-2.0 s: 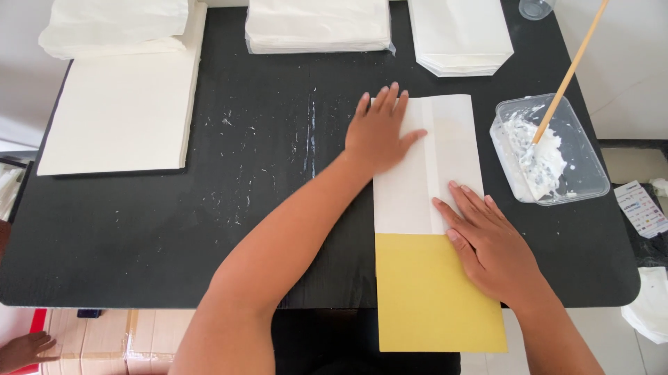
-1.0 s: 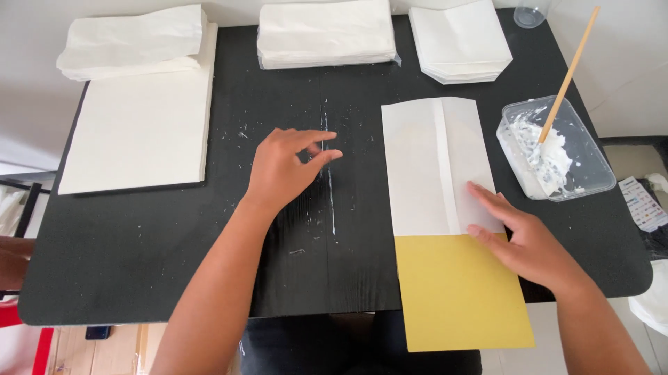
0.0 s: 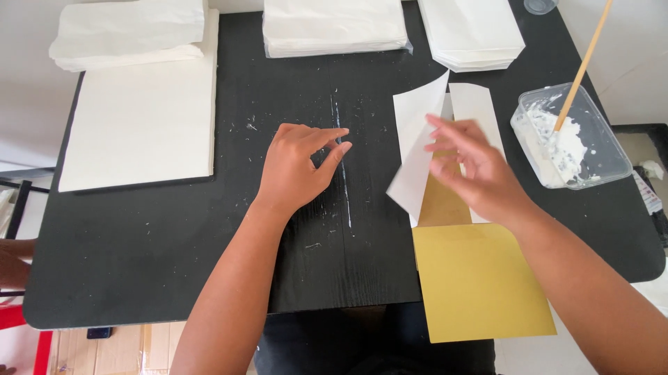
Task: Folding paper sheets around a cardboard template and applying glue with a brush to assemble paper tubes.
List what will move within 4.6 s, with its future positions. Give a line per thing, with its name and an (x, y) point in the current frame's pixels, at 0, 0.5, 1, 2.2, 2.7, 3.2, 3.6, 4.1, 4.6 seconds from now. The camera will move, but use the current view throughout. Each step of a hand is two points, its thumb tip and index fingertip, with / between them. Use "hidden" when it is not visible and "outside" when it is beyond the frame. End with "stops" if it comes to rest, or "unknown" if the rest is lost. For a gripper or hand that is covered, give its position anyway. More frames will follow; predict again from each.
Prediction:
folded white paper sheet: (430, 151) (392, 155) stops
long wooden glue brush: (582, 65) (582, 65) (584, 64) outside outside outside outside (662, 87) outside
left hand: (345, 147)/(346, 134) (343, 141)/(341, 115) (345, 137)/(342, 103) (346, 131)/(343, 106) (343, 130)/(342, 110) stops
right hand: (430, 168)/(430, 120) (408, 155)/(381, 140) (582, 45)/(591, 64) outside/(661, 76) outside outside outside outside outside

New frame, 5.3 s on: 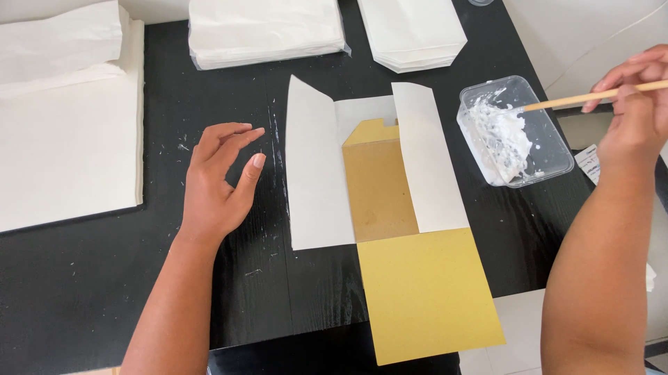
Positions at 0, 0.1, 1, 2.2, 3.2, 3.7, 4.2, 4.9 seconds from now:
folded white paper sheet: (329, 169) (329, 169) (364, 167) (327, 167) (325, 171) (321, 169) (309, 169) (309, 169)
long wooden glue brush: (603, 94) (596, 98) (602, 92) (623, 89) hidden hidden (448, 99) (328, 139)
left hand: (258, 155)/(262, 133) (258, 155)/(261, 133) (387, 283)/(414, 233) (359, 287)/(351, 222) (446, 252)/(412, 188) (443, 253)/(410, 191) (443, 256)/(410, 190) (446, 252)/(410, 184)
right hand: (625, 93)/(623, 73) (607, 96)/(613, 72) (625, 78)/(632, 56) (634, 81)/(641, 66) unknown

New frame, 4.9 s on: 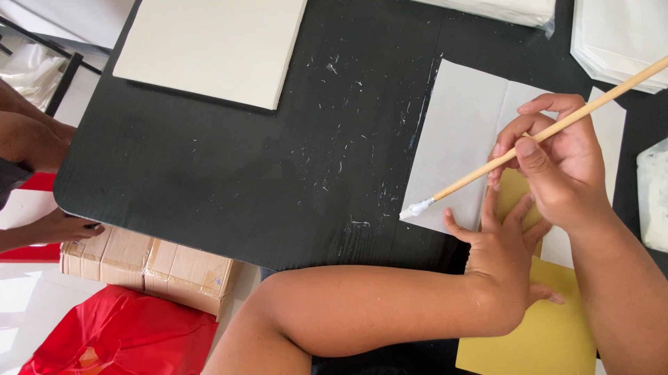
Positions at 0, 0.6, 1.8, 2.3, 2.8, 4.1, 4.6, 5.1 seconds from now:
long wooden glue brush: (545, 133) (550, 138) (557, 143) (568, 145) (564, 148) (558, 143) (577, 133) (578, 128)
left hand: (564, 298)/(552, 210) (562, 296)/(551, 213) (562, 293)/(545, 217) (560, 295)/(547, 214) (563, 294)/(547, 218) (564, 293)/(543, 220) (564, 294)/(549, 213) (563, 294)/(551, 215)
right hand: (519, 143)/(525, 117) (530, 142)/(537, 116) (526, 149)/(537, 131) (547, 142)/(563, 127) (541, 149)/(557, 129) (526, 143)/(543, 131) (545, 128)/(570, 117) (561, 121)/(581, 109)

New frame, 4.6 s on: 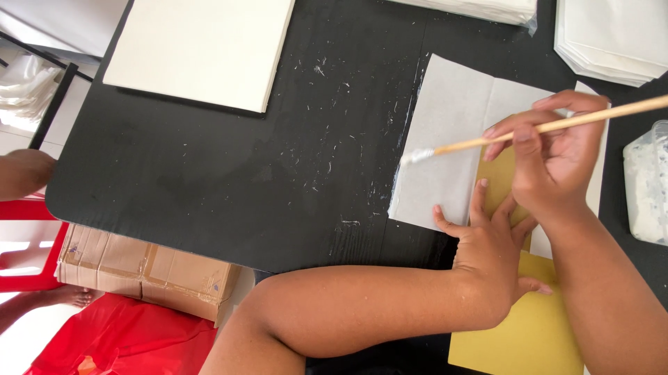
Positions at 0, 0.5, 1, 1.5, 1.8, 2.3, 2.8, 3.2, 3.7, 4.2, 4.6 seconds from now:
long wooden glue brush: (551, 126) (552, 121) (529, 82) (524, 75) (524, 84) (537, 76) (536, 88) (534, 97) (532, 92) (536, 58) (541, 59)
right hand: (521, 122)/(544, 111) (535, 115)/(555, 103) (501, 79)/(519, 81) (498, 71)/(513, 71) (494, 87)/(510, 80) (513, 69)/(530, 65) (515, 87)/(532, 76) (514, 93)/(531, 83) (507, 94)/(521, 84) (521, 49)/(538, 40) (522, 55)/(537, 46)

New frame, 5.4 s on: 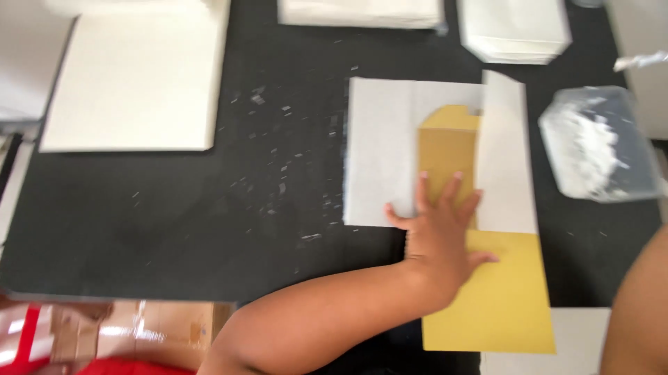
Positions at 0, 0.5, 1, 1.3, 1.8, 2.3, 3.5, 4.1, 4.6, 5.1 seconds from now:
long wooden glue brush: (620, 86) outside outside outside outside outside (585, 88) (453, 69) (452, 66) (459, 65)

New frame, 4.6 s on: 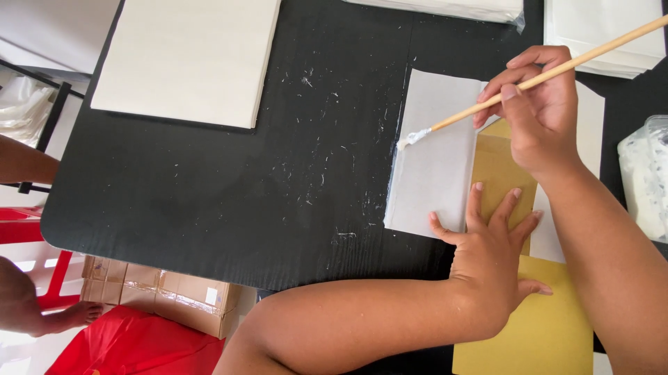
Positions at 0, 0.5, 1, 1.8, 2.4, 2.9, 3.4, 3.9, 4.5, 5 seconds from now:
long wooden glue brush: (543, 76) (552, 75) (553, 76) (555, 69) (566, 71) (524, 51) (515, 50) (522, 41) (528, 11) outside
right hand: (503, 85)/(517, 70) (516, 79)/(530, 66) (518, 78)/(532, 66) (516, 73)/(529, 60) (539, 67)/(555, 57) (492, 61)/(506, 45) (490, 49)/(503, 38) (498, 38)/(513, 28) (511, 4)/outside outside

